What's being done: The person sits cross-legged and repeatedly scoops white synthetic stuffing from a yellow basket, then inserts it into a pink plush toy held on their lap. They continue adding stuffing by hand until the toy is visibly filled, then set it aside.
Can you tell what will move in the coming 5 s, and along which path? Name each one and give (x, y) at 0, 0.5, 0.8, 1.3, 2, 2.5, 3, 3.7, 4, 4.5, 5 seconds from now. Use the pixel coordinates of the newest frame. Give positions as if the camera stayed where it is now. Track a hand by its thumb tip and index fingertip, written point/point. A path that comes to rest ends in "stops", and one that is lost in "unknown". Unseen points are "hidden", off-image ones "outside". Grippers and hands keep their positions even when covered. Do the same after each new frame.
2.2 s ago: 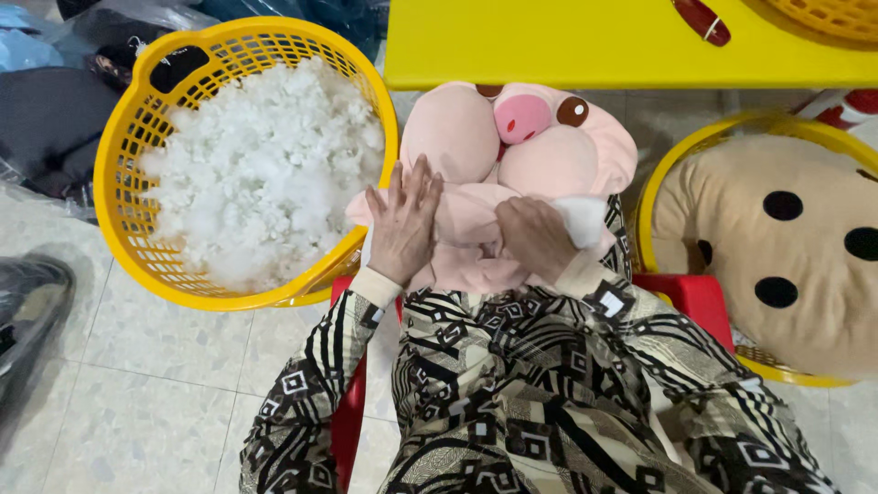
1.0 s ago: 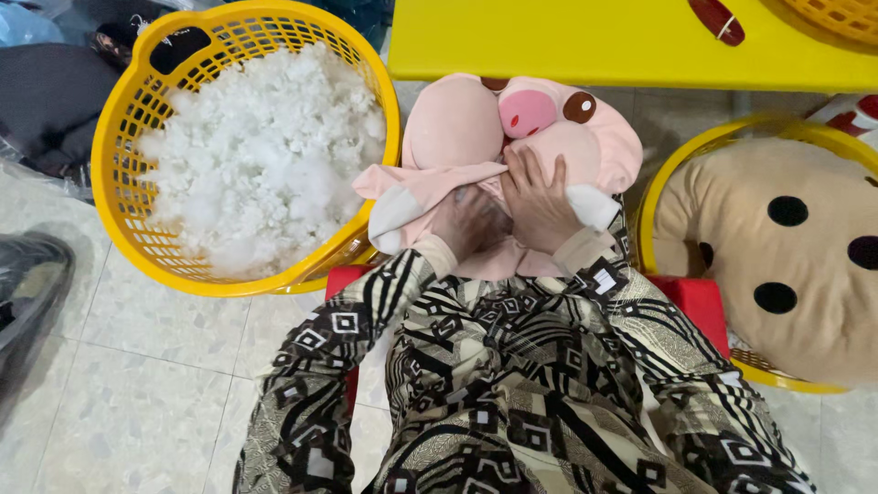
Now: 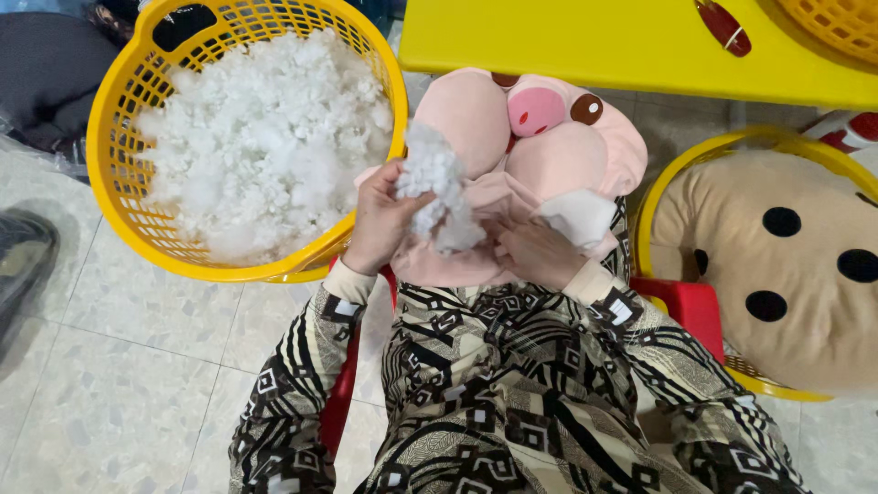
pink pig plush toy: (514, 167) (521, 184) stops
handful of white stuffing: (436, 185) (334, 145) (291, 180) (268, 184) (182, 235) (243, 195) (256, 212) (329, 157) (304, 167) (280, 182) (353, 165)
left hand: (433, 198)/(428, 175) (318, 157)/(298, 126) (288, 216)/(247, 162) (265, 205)/(256, 190) (202, 215)/(193, 211) (216, 219)/(254, 180) (198, 190)/(208, 188) (267, 198)/(206, 153) (293, 179)/(269, 144) (180, 211)/(170, 184) (289, 196)/(246, 168)
right hand: (490, 266)/(485, 230) (391, 181)/(380, 134) (318, 187)/(305, 147) (313, 170)/(273, 158) (296, 183)/(272, 130) (248, 210)/(228, 174) (282, 221)/(281, 208) (313, 177)/(315, 100) (301, 192)/(298, 115) (330, 164)/(323, 155) (336, 155)/(336, 138)

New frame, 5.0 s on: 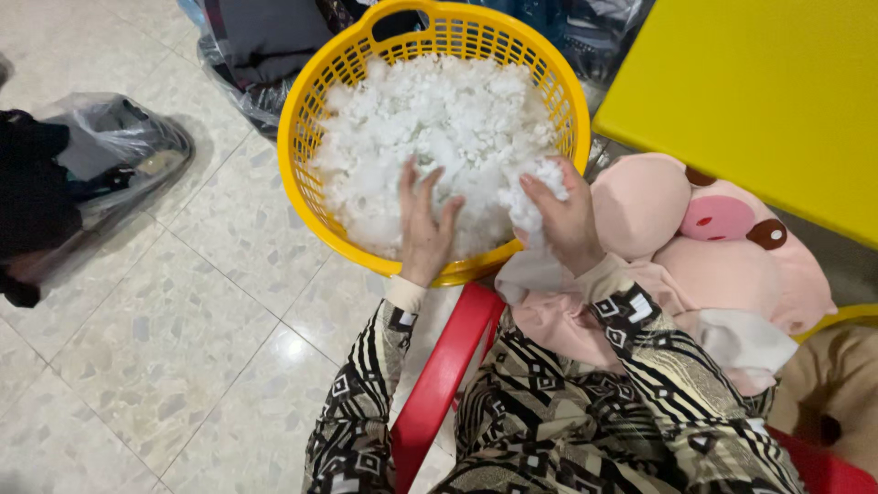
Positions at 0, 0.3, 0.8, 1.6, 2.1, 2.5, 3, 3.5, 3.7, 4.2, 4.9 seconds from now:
handful of white stuffing: (535, 192) (482, 187) (481, 194) (393, 195) (438, 198) (226, 142) (507, 176) (474, 201) (502, 177) (411, 196) (415, 199)
left hand: (457, 198)/(434, 159) (498, 202)/(478, 156) (444, 212)/(450, 196) (384, 196)/(380, 170) (437, 201)/(433, 167) (229, 142)/(239, 144) (451, 174)/(434, 134) (471, 213)/(457, 168) (460, 220)/(474, 197) (419, 197)/(415, 178) (387, 189)/(401, 168)
right hand: (525, 177)/(528, 162) (515, 185)/(492, 152) (557, 139)/(555, 144) (473, 178)/(465, 140) (442, 211)/(442, 185) (489, 190)/(492, 186) (496, 176)/(501, 161) (482, 203)/(472, 177) (537, 146)/(525, 133) (496, 179)/(471, 133) (425, 233)/(430, 179)

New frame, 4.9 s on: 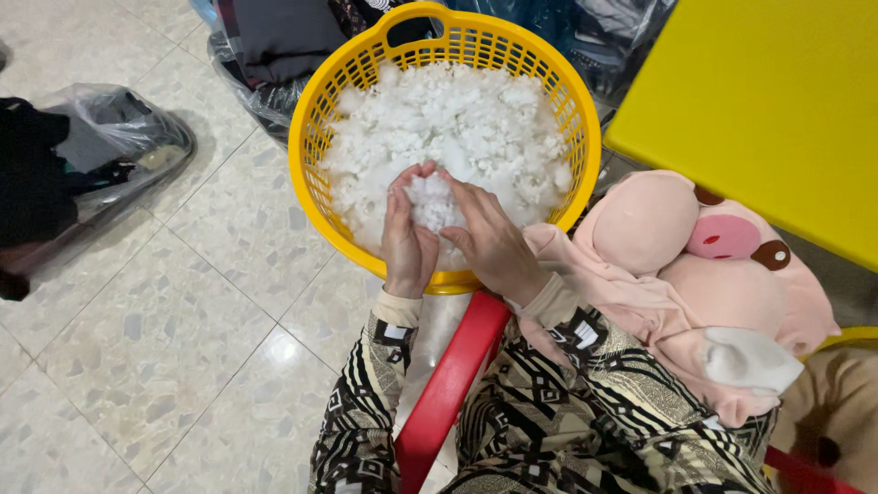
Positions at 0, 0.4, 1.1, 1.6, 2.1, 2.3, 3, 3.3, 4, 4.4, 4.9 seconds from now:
pink pig plush toy: (683, 281) (683, 281) (717, 288) (648, 139) (437, 179) stops
yellow plastic basket with stuffing: (444, 148) (444, 148) (444, 148) (444, 148) (434, 147) (449, 139) (279, 199) (143, 217) (321, 63) stops
left hand: (405, 191)/(419, 171) (438, 160)/(418, 124) (614, 284)/(624, 250) (305, 50)/(289, 53) (310, 239)/(308, 234) (379, 256)/(389, 261) (264, 284)/(276, 297) (249, 308)/(259, 316) (386, 162)/(391, 166) (800, 79)/(799, 69) outside
right hand: (442, 235)/(450, 182) (561, 258)/(572, 203) (759, 319)/(786, 282) (860, 116)/outside (553, 201)/(575, 159) (571, 201)/(609, 164) (445, 209)/(449, 215) (461, 203)/(464, 200) (585, 235)/(583, 210) outside outside

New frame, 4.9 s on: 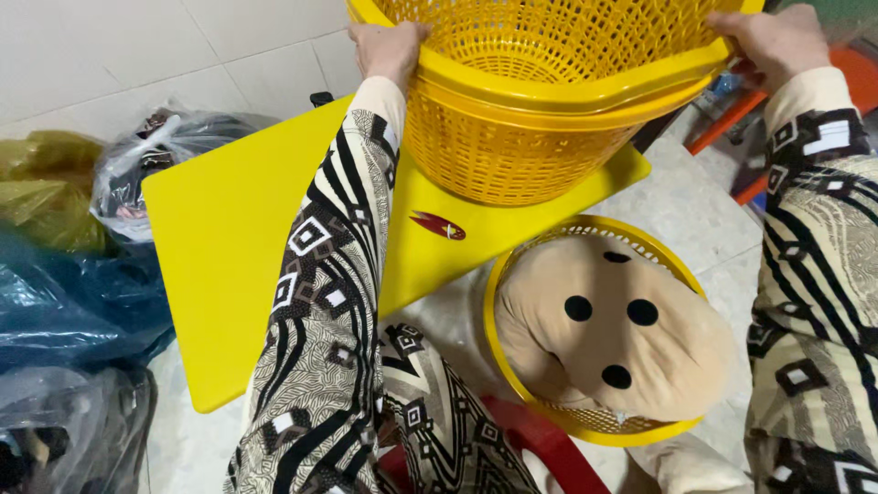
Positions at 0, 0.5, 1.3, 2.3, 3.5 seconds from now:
empty yellow plastic basket: (542, 55) (539, 40) outside outside hidden
cream and pink plush toy: (693, 469) (693, 469) (693, 469) (693, 469) outside
left hand: (412, 23)/(356, 26) (222, 95)/(177, 59) outside outside (554, 360)/(552, 319)
right hand: (727, 16)/(743, 25) (688, 203)/(707, 196) outside (387, 459)/(378, 395) outside

